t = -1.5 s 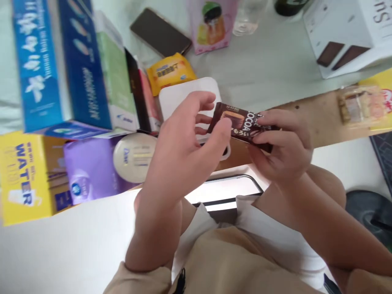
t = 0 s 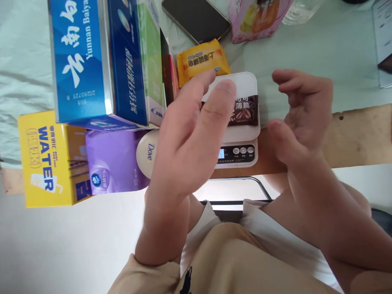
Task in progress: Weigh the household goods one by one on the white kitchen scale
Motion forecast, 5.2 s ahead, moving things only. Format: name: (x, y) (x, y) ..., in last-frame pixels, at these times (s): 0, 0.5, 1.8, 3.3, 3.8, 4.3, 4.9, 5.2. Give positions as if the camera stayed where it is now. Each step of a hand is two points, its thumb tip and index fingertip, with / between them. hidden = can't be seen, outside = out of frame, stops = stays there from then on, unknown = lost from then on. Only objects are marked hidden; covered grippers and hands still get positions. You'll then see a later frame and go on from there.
brown cocoa biscuit packet: (236, 111) (240, 116) (199, 55) stops
clear-wrapped pastry: outside outside hidden outside (260, 102) (238, 108) stops
left hand: (234, 66)/(228, 99) (235, 82)/(259, 101) unknown
right hand: (268, 125)/(277, 90) (232, 124)/(230, 100) (218, 61)/(204, 27) unknown

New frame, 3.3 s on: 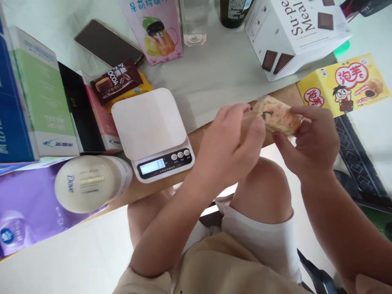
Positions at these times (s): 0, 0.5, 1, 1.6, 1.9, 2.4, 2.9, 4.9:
clear-wrapped pastry: (276, 116) (156, 119) (136, 129) (136, 129) (136, 129) (136, 129) (134, 126) hidden
left hand: (256, 117)/(254, 114) (85, 107)/(139, 148) unknown

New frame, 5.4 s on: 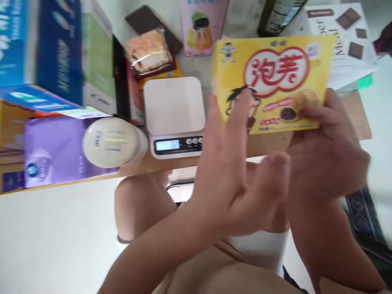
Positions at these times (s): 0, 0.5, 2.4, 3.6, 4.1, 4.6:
yellow cream puff box: (273, 84) (177, 92) (189, 98) hidden (36, 56) (36, 56)
right hand: (323, 127)/(304, 116) (216, 120)/(204, 104) (211, 110)/(225, 94) unknown

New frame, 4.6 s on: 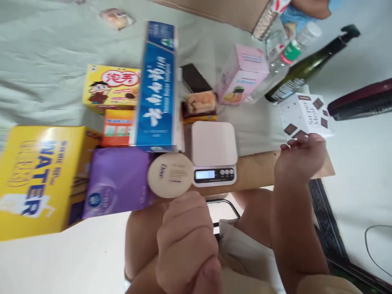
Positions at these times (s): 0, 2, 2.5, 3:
white Super Meal box: (305, 116) (319, 123) (237, 142) (232, 140)
left hand: (211, 246)/(198, 271) (354, 159)/(326, 130) (268, 186)/(252, 155) (267, 194)/(251, 146)
right hand: (317, 135)/(310, 135) (353, 150)/(337, 131) (283, 175)/(275, 149) (257, 177)/(264, 146)

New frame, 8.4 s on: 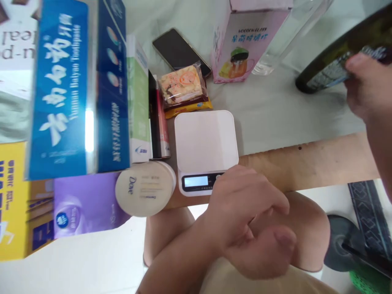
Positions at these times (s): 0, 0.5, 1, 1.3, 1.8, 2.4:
dark green glass bottle: hidden (365, 107) (273, 101) (249, 98) stops

